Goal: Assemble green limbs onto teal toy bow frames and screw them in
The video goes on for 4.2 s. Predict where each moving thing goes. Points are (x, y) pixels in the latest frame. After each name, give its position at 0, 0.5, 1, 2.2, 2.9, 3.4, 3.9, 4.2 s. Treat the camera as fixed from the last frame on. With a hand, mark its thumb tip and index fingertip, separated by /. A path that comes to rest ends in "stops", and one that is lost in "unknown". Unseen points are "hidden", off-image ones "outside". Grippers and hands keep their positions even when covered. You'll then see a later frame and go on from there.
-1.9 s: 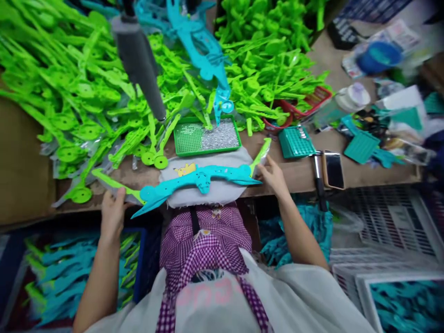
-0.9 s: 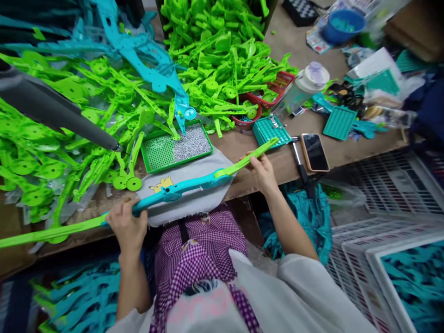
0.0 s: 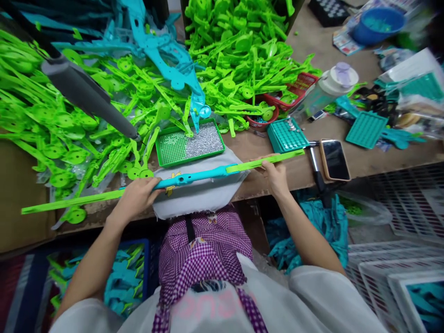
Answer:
teal toy bow with green limbs: (186, 179) (188, 183) (181, 181) (178, 179) (178, 178) (195, 191) (201, 199) (202, 198)
left hand: (160, 190)/(161, 184) (160, 192)/(162, 187) (159, 194)/(155, 200) (122, 198)/(128, 186) (121, 210)/(124, 200) (122, 224)/(121, 217) (130, 226)/(114, 223) (127, 225)/(109, 225)
right hand: (261, 159)/(266, 159) (262, 163)/(264, 158) (272, 170)/(272, 162) (228, 168)/(221, 162) (234, 171)/(229, 157) (246, 189)/(247, 192) (278, 174)/(272, 168) (297, 165)/(291, 172)

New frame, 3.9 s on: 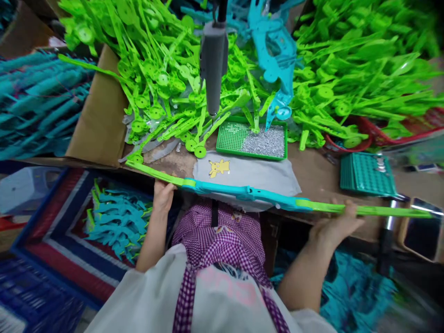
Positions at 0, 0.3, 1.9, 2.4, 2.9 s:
teal toy bow with green limbs: (248, 192) (253, 192) (262, 181) (270, 196) (203, 209)
left hand: (178, 184)/(166, 176) (178, 182)/(164, 175) (156, 152)/(171, 158) (168, 173)/(175, 169) (121, 195)/(130, 193)
right hand: (348, 208)/(341, 199) (386, 210)/(370, 214) (372, 178)/(351, 181) outside/(387, 207) (353, 179)/(323, 200)

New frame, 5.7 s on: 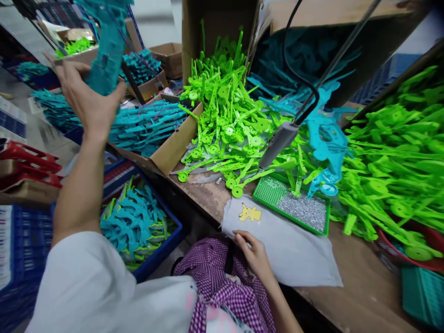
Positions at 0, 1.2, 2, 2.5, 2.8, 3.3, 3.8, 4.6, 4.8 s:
teal bow frame half with wiring: (109, 42) (357, 203) (321, 198) (322, 200) (325, 198) (325, 199) (325, 199) (323, 197) (322, 196)
left hand: (126, 93)/(85, 78) (320, 253)/(315, 228) (310, 244)/(299, 222) stops
right hand: (237, 236)/(232, 235) (378, 240)/(360, 236) outside outside outside outside outside outside outside

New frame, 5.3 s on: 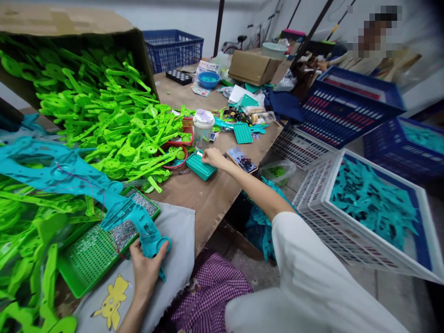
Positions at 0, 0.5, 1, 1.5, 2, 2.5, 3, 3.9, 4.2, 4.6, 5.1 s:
teal bow frame half with wiring: (121, 211) (127, 209) (129, 210) (125, 212) (126, 214) (126, 211) (125, 211) (125, 213) (136, 209) (144, 246) (163, 252)
small silver button batteries: (201, 154) (183, 199) (153, 229) (149, 232) (150, 232) (152, 233) (152, 233) (154, 240) (155, 243) (175, 268) (177, 252)
left hand: (166, 241)/(144, 239) (166, 243)/(146, 236) (167, 244)/(148, 234) (167, 244)/(146, 236) (167, 244)/(147, 235) (165, 246)/(145, 236) (165, 247)/(146, 237) (167, 246)/(147, 235) (169, 266)/(149, 240) (167, 313)/(147, 294) (102, 287)/(93, 270)
right hand: (203, 160)/(202, 160) (183, 198)/(181, 198) (152, 228)/(151, 232) (136, 222)/(132, 219) (149, 234)/(141, 231) (171, 227)/(174, 225) (172, 228)/(175, 229) (163, 237)/(146, 229) (150, 222)/(147, 203) (156, 248)/(150, 230) (173, 228)/(162, 230)

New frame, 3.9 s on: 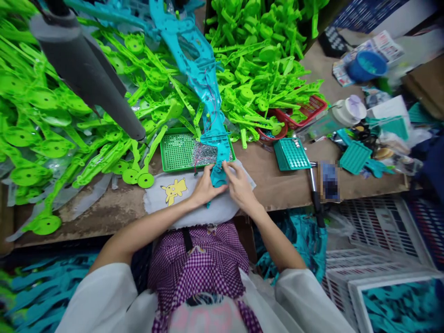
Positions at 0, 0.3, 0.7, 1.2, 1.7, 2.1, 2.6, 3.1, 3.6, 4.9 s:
teal bow frame half with wiring: (216, 139) (237, 144) (227, 174) (232, 190) (220, 185) (220, 184) (220, 189) (211, 187) (216, 185) (231, 193)
small silver button batteries: (229, 177) (232, 179) (240, 208) (242, 199) (243, 192) (244, 187) (244, 192) (241, 186) (241, 184) hidden
thin red wire piece: hidden hidden hidden hidden hidden hidden hidden (208, 171) (340, 180) hidden
left hand: (226, 188)/(217, 168) (230, 202)/(223, 173) (216, 227)/(214, 206) (201, 176)/(201, 160) (161, 202)/(162, 191) (160, 189)/(163, 186) (175, 197)/(179, 193) (183, 193)/(184, 183) (183, 192)/(184, 185) (217, 209)/(220, 203)
right hand: (231, 180)/(224, 164) (250, 162)/(247, 146) (243, 184)/(236, 168) (242, 180)/(232, 175) (192, 202)/(196, 199) (195, 197)/(196, 197) (182, 205)/(179, 186) (211, 166)/(204, 168) (346, 171)/(330, 172) (233, 227)/(231, 189)

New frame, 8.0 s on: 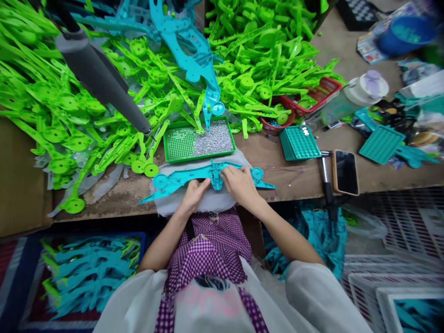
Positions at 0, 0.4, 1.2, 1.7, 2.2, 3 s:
left hand: (212, 178)/(213, 182) (204, 178)/(204, 180) (210, 182)/(209, 177) (208, 175)/(206, 177) (201, 175)/(199, 178) (190, 182)/(190, 183)

